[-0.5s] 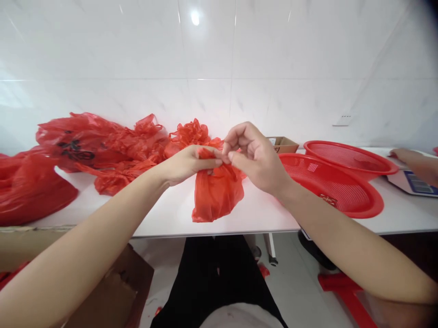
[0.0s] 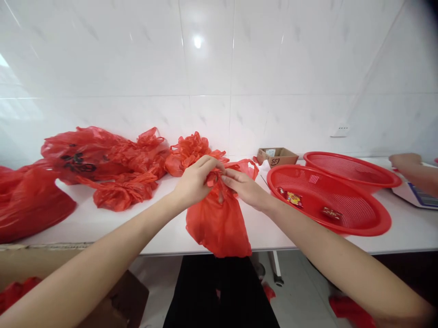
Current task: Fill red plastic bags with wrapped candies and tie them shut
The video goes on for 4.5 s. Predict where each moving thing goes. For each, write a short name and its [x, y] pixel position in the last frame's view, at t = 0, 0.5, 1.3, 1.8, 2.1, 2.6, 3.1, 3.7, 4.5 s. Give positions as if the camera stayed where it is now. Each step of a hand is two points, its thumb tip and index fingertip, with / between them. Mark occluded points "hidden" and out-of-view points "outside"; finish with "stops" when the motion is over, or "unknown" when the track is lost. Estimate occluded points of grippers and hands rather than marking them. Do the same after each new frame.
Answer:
red plastic bag: [219, 219] [216, 209] [216, 211] [219, 212] [221, 211] [220, 207] [219, 209] [194, 220] [98, 218]
left hand: [213, 177]/[225, 174] [174, 194]/[176, 207] [209, 190]/[208, 197] [204, 197]/[203, 205] [206, 201]/[206, 201] [198, 209]/[194, 208] [202, 194]/[203, 185] [199, 214]/[196, 209] [115, 186]/[124, 186]
right hand: [221, 176]/[219, 181] [250, 188]/[249, 193] [224, 195]/[224, 198] [234, 196]/[235, 197] [233, 198]/[235, 199] [242, 196]/[241, 197] [243, 196]/[242, 197] [242, 198]/[242, 199] [239, 188]/[238, 184]

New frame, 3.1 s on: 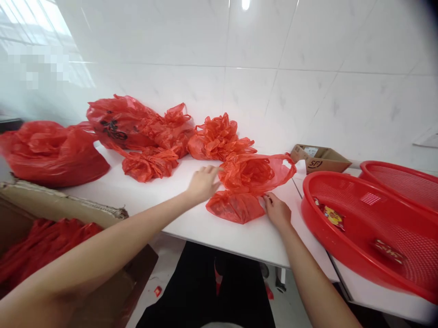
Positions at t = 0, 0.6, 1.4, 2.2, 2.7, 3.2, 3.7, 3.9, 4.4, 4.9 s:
red plastic bag: [236, 205] [208, 213] [118, 188] stops
red plastic bag: hidden hidden hidden [259, 169] [273, 208] [257, 219] [261, 221] [256, 224] [255, 226] [232, 227]
left hand: [221, 185]/[223, 175] [214, 205]/[212, 198] [138, 158]/[146, 160] [224, 188]/[231, 174] [263, 202]/[263, 197] [240, 190]/[243, 196] [237, 215]/[232, 200] [219, 215]/[225, 202] [239, 220]/[234, 223] [201, 193]/[203, 188]
right hand: [266, 197]/[264, 197] [264, 198]/[264, 199] [265, 188]/[264, 183] [292, 164]/[289, 169] [292, 174]/[290, 179] [261, 204]/[260, 198] [283, 192]/[282, 191] [282, 198]/[281, 194] [249, 223]/[241, 220] [264, 244]/[259, 234]

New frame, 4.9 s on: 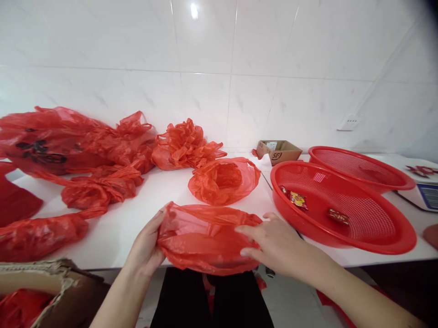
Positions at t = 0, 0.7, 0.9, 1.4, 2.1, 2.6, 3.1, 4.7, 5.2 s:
red plastic bag: [209, 239] [221, 230] [227, 227] [229, 228] [227, 228] [227, 227] [223, 226] [228, 225] [227, 225]
yellow and red candy packet: [298, 200] [298, 200] [298, 200] hidden hidden [299, 185] hidden [243, 215] [243, 215]
small dark red wrapped candy: [285, 191] [285, 191] [285, 191] [285, 191] [285, 191] [293, 182] [230, 214] stops
left hand: [170, 210]/[172, 204] [195, 220]/[195, 207] [205, 221]/[203, 207] [203, 222]/[205, 210] [203, 222]/[203, 210] [201, 220]/[200, 207] [208, 224]/[193, 201] [205, 232]/[200, 213] [203, 235]/[181, 213]
right hand: [243, 247]/[237, 237] [276, 180]/[270, 177] [281, 190]/[287, 182] [282, 190]/[285, 185] [290, 185]/[290, 182] [287, 176]/[285, 176] [228, 216]/[226, 213] unknown

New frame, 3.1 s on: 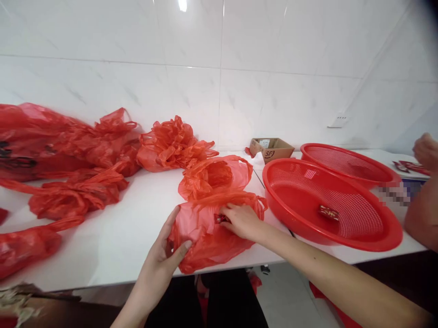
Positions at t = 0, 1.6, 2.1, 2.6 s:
left hand: [194, 234]/[179, 207] [191, 243]/[187, 221] [188, 247]/[165, 222] [188, 249]/[169, 224]

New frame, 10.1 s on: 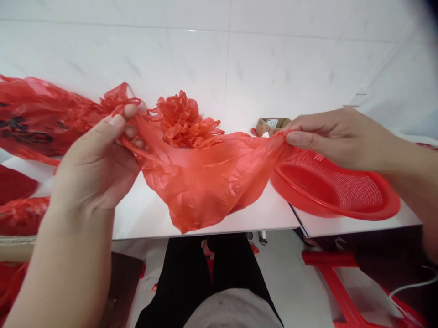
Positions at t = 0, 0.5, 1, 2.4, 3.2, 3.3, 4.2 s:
red plastic bag: [209, 180] [196, 198] [213, 190] [181, 204] [193, 221] [195, 219] [213, 195]
left hand: [127, 119]/[131, 109] [137, 113]/[146, 103] [135, 99]/[147, 109] [202, 145]/[198, 168] [189, 181]/[195, 185] [177, 192]/[176, 203] [196, 175]/[194, 182]
right hand: [285, 142]/[277, 152] [269, 185]/[256, 163] [275, 154]/[261, 154] [205, 176]/[202, 158] [213, 174]/[215, 186] [232, 170]/[232, 181] [231, 171]/[229, 176]

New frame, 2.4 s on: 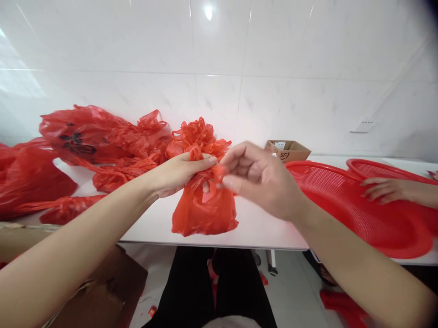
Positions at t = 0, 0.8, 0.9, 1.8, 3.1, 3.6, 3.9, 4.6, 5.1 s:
red plastic bag: [204, 202] [207, 223] [207, 224] [222, 208] [217, 212] [215, 218] [174, 193] outside outside
left hand: [220, 161]/[216, 178] [206, 189]/[210, 194] [195, 198]/[193, 208] [208, 187]/[206, 194] [190, 206]/[188, 205] [215, 209]/[215, 205] [170, 183]/[175, 179] outside outside
right hand: [224, 182]/[223, 170] [226, 184]/[226, 195] [241, 184]/[241, 193] [239, 186]/[237, 191] [247, 191]/[244, 197] [242, 193]/[240, 198] [238, 196]/[239, 201] [149, 197]/[156, 197] [109, 202]/[110, 195]

